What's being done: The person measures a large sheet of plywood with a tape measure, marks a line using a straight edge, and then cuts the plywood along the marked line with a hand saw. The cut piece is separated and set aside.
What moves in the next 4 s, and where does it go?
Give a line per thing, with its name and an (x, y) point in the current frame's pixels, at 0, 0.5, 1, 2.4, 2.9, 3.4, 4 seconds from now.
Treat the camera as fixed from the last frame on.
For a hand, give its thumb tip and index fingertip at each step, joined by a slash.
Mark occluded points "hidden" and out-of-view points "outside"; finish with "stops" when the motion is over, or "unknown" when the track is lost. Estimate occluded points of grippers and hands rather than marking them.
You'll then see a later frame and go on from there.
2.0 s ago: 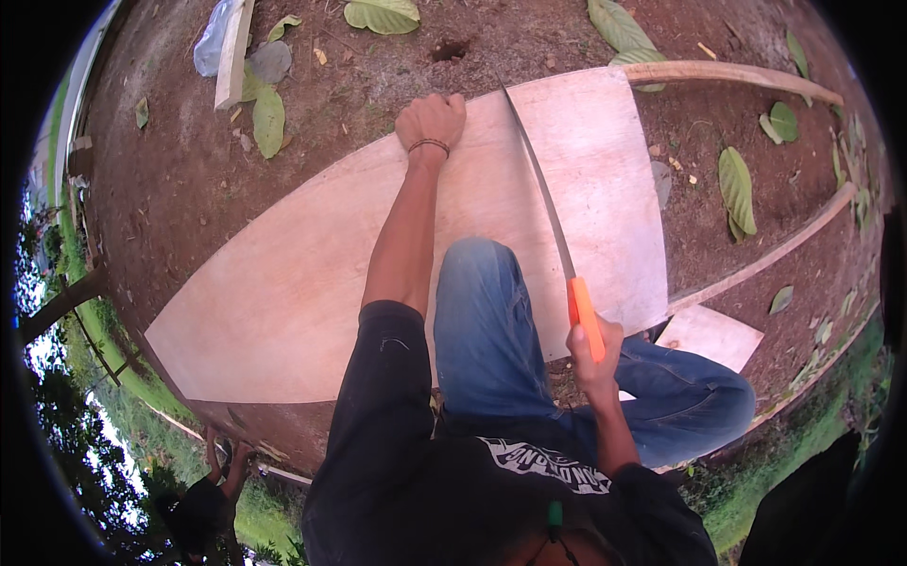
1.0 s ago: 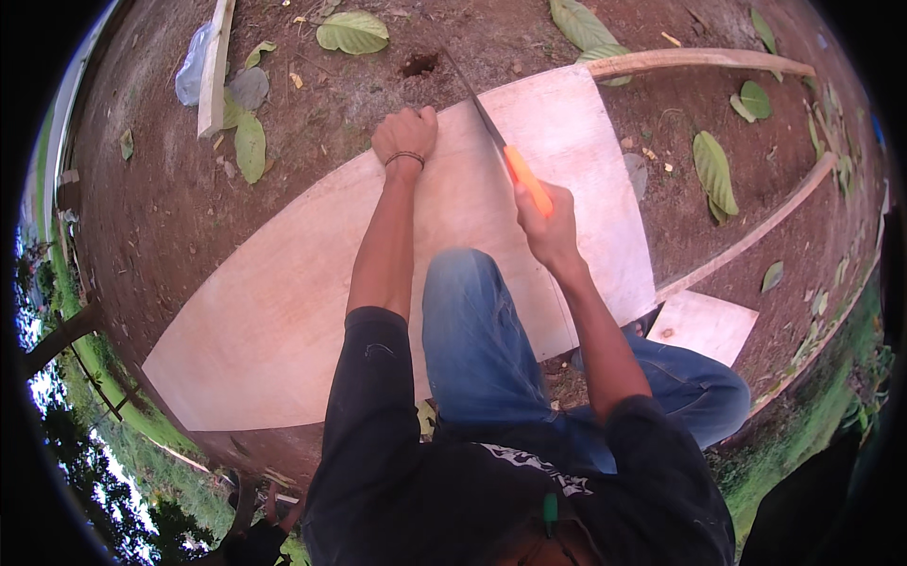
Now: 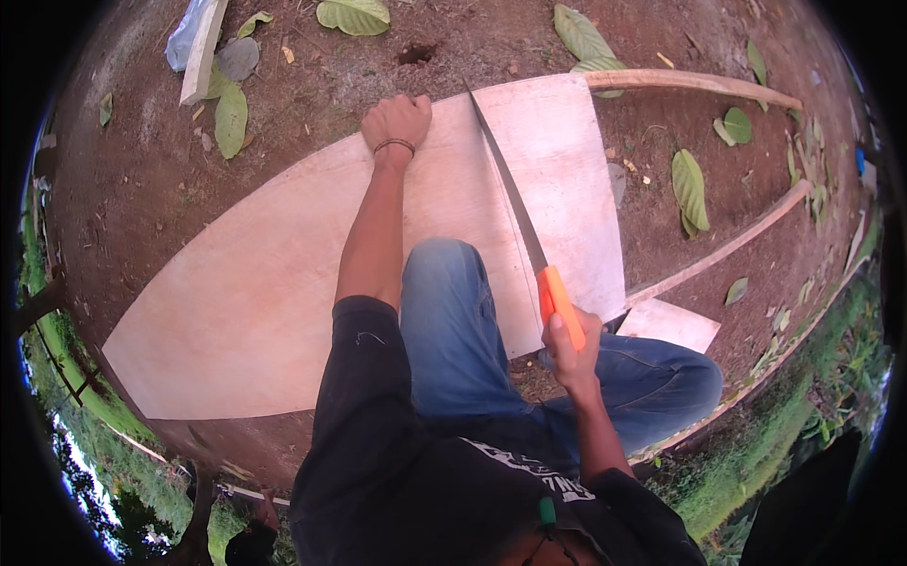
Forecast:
hand saw with orange handle: (527, 231) (521, 198) (501, 154) (518, 224) (517, 200) (521, 217) (500, 138)
right hand: (545, 281)/(546, 309) (542, 264)/(539, 289) (527, 227)/(528, 251) (534, 295)/(536, 302) (529, 277)/(533, 289) (532, 285)/(532, 294) (514, 206)/(517, 221)

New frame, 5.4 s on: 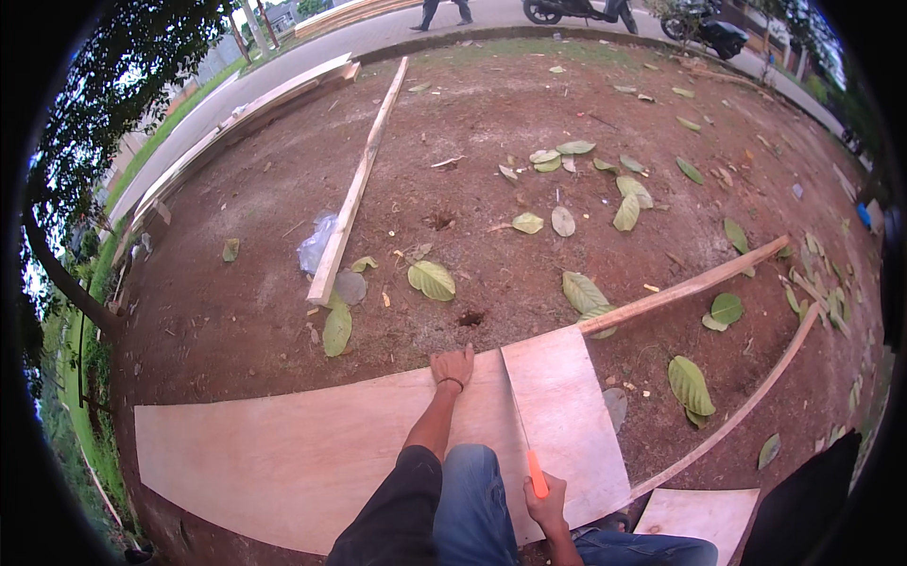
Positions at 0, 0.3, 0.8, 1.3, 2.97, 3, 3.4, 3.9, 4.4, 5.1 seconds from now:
hand saw with orange handle: (524, 429) (516, 396) (531, 406) (537, 406) (526, 413) (526, 412) (521, 418) (506, 449) (516, 436) (516, 436)
left hand: (472, 347)/(462, 352) (437, 401)/(415, 378) (419, 493)/(396, 473) (422, 489)/(400, 470) (434, 522)/(413, 509) (434, 521)/(411, 508) (425, 524)/(401, 505) (430, 521)/(422, 507) (527, 486)/(528, 451) (339, 444)/(342, 450)
right hand: (528, 473)/(530, 480) (524, 441)/(525, 449) (536, 465)/(541, 476) (540, 461)/(543, 473) (528, 486)/(536, 490) (528, 483)/(535, 488) (518, 489)/(529, 485) (525, 538)/(545, 511) outside/(588, 564) (596, 169)/(599, 163)

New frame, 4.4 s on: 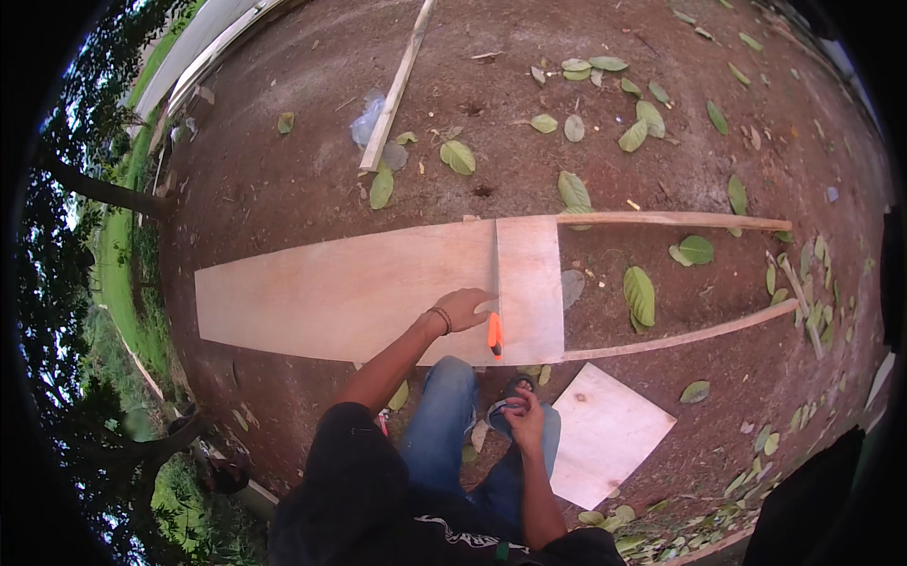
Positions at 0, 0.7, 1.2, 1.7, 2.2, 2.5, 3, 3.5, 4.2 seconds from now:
left hand: (487, 313)/(495, 292) (382, 274)/(383, 278) (397, 57)/(397, 60) (396, 16)/(395, 26) outside outside outside outside outside
right hand: (503, 408)/(518, 388) (579, 121)/(587, 113) (553, 49)/(558, 55) outside outside outside outside outside outside

